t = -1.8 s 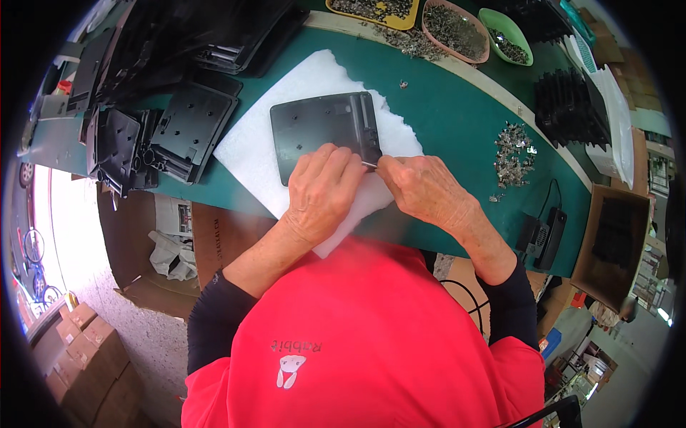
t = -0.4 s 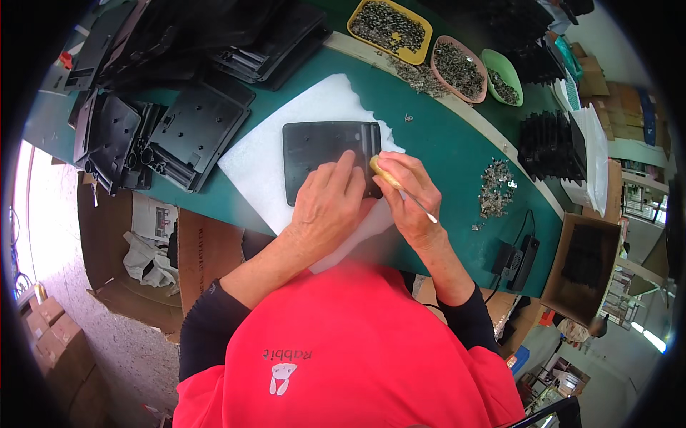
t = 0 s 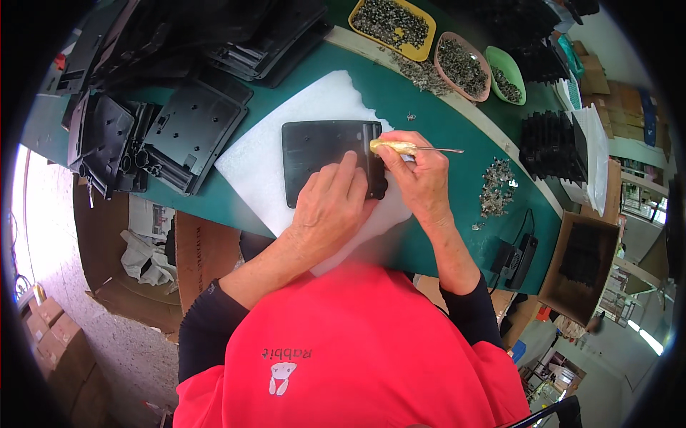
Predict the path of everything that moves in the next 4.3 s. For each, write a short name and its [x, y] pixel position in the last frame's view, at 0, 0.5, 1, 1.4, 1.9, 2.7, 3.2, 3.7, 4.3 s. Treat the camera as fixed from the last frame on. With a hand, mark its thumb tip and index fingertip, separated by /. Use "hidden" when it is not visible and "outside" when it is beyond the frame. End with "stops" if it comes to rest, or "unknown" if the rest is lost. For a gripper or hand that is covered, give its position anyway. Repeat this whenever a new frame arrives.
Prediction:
black plastic panel: [330, 158] [332, 157] [332, 155] [333, 151] [333, 151] [480, 143] [595, 138] [573, 147] [575, 147]
black plastic panel: [193, 135] [193, 135] [193, 135] [193, 135] [193, 135] [193, 135] [193, 135] [193, 135] [187, 105]
yellow-handled screwdriver: [414, 148] [404, 95] [397, 156] [399, 118] [450, 150] [513, 192] hidden hidden [515, 160]
left hand: [363, 202]/[361, 168] [366, 199]/[373, 164] [369, 197]/[371, 161] [366, 196]/[374, 162] [366, 195]/[379, 177] [453, 148]/[457, 122] [436, 180]/[439, 172] [215, 142]/[189, 109] [165, 130]/[163, 112]
right hand: [382, 149]/[383, 137] [376, 104]/[381, 105] [376, 147]/[378, 138] [369, 120]/[377, 113] [427, 154]/[417, 150] [504, 173]/[500, 174] [595, 157]/[594, 155] [581, 154]/[582, 151] [509, 155]/[509, 154]

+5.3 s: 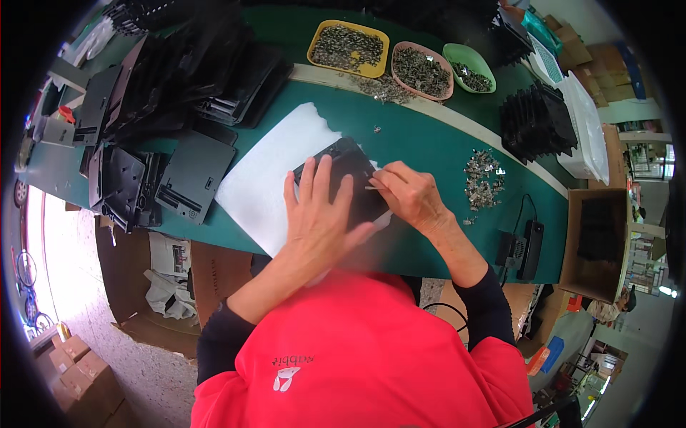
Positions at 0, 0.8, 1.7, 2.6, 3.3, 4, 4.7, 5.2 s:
black plastic panel: [343, 187] [367, 180] [351, 201] stops
yellow-handled screwdriver: [383, 189] [456, 181] [387, 143] [380, 144] [383, 142] [379, 173] stops
left hand: [356, 223]/[345, 184] [342, 163]/[340, 128] [351, 201]/[346, 166] [354, 202]/[349, 170] [349, 197]/[345, 160] [351, 198]/[357, 160] [354, 198]/[352, 157] [357, 198]/[351, 160]
right hand: [378, 180]/[379, 174] [443, 165]/[438, 168] [369, 151]/[373, 154] [366, 148]/[374, 149] [362, 152]/[366, 149] [385, 187]/[377, 169] [390, 178]/[381, 166] [387, 188]/[382, 169]

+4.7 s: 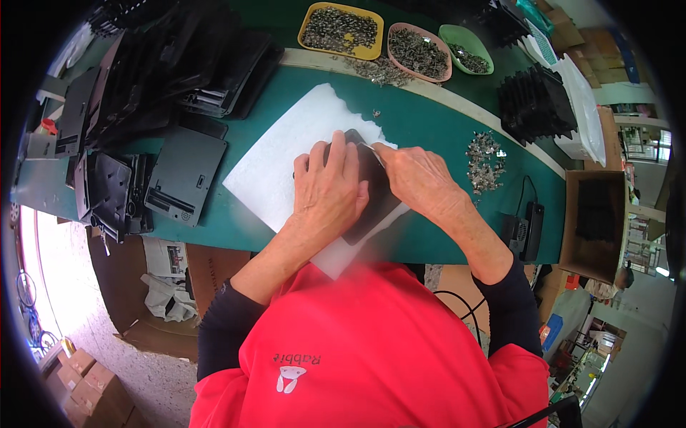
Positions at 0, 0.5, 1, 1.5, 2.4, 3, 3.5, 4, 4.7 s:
yellow-handled screwdriver: [382, 159] [382, 161] [383, 159] [381, 160] [383, 157] [379, 157] [377, 155] [378, 154] [377, 144]
left hand: [356, 187]/[352, 144] [359, 186]/[352, 147] [363, 188]/[351, 147] [364, 189]/[355, 152] stops
right hand: [392, 165]/[382, 152] [391, 175]/[384, 155] [390, 169]/[379, 146] [387, 176]/[381, 148] [387, 170]/[385, 150] [378, 168]/[381, 158] [389, 172]/[377, 142] [371, 167]/[380, 166] [379, 150]/[383, 155]

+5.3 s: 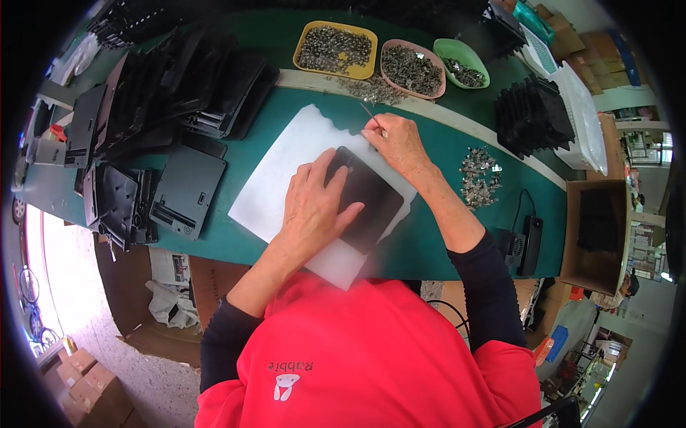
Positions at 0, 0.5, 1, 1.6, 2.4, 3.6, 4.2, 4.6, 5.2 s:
black plastic panel: [353, 200] [352, 199] [360, 203] [359, 205] [372, 200] [359, 205] [340, 210] [340, 210] [338, 197]
yellow-handled screwdriver: [379, 126] [410, 142] [404, 142] [365, 172] [361, 183] [423, 143] [417, 152] [406, 153] [389, 172]
white foam sheet: [323, 195] [323, 195] [334, 207] [330, 208] [343, 211] stops
left hand: [350, 207]/[342, 169] [346, 193]/[326, 154] [344, 186]/[323, 162] [346, 186]/[328, 165] [345, 192]/[336, 173] [335, 184]/[330, 163] [381, 162]/[380, 150] [374, 164]/[373, 169] [367, 221]/[337, 167]
right hand: [365, 132]/[372, 130] [396, 144]/[397, 141] [405, 152]/[400, 142] [379, 189]/[362, 164] [366, 204]/[364, 169] [415, 148]/[417, 148] [403, 154]/[404, 154] [389, 162]/[385, 158] [381, 173]/[382, 169]

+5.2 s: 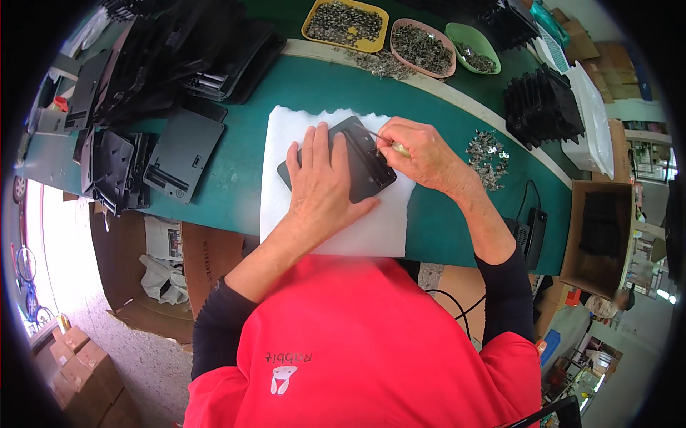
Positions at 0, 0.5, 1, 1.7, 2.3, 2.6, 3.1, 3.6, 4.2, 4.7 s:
yellow-handled screwdriver: [392, 144] [375, 142] [371, 145] [378, 141] [387, 169] [389, 169] stops
left hand: [367, 196]/[339, 136] [358, 193]/[347, 128] [342, 199]/[314, 136] [339, 193]/[320, 129] [360, 192]/[359, 146] [364, 191]/[358, 150] [367, 192]/[360, 152] [367, 191]/[360, 152] stops
right hand: [384, 144]/[386, 141] [386, 147]/[386, 144] [384, 147]/[389, 146] [379, 147]/[379, 141] [395, 185]/[383, 156] [393, 192]/[382, 157] [398, 190]/[384, 158] [399, 190]/[384, 160] [395, 193]/[384, 158] [393, 192]/[385, 160]

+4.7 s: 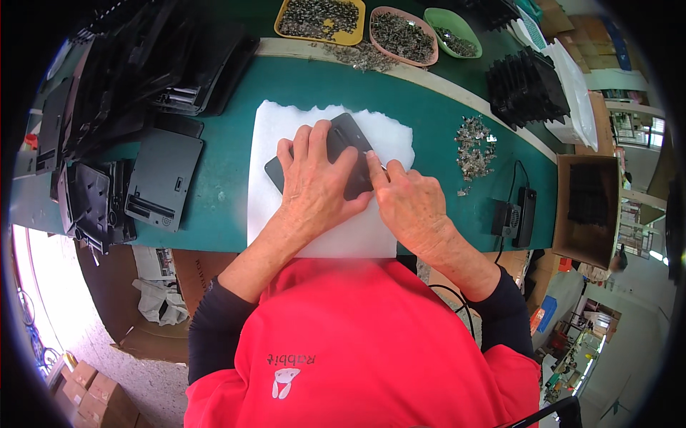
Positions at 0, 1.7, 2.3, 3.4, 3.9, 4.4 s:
black plastic panel: [323, 164] [323, 175] [323, 175] [323, 175] [321, 180] [323, 181]
yellow-handled screwdriver: [384, 169] [382, 113] [400, 107] [380, 126] [349, 124] [338, 137]
left hand: [360, 191]/[350, 156] [317, 50]/[316, 48] [331, 45]/[329, 45] [343, 133]/[352, 127] [363, 199]/[361, 176] [363, 200]/[360, 179]
right hand: [387, 187]/[376, 155] [383, 113]/[380, 114] [390, 104]/[389, 102] [354, 136]/[354, 131] [348, 127]/[350, 126] [358, 131]/[357, 131]

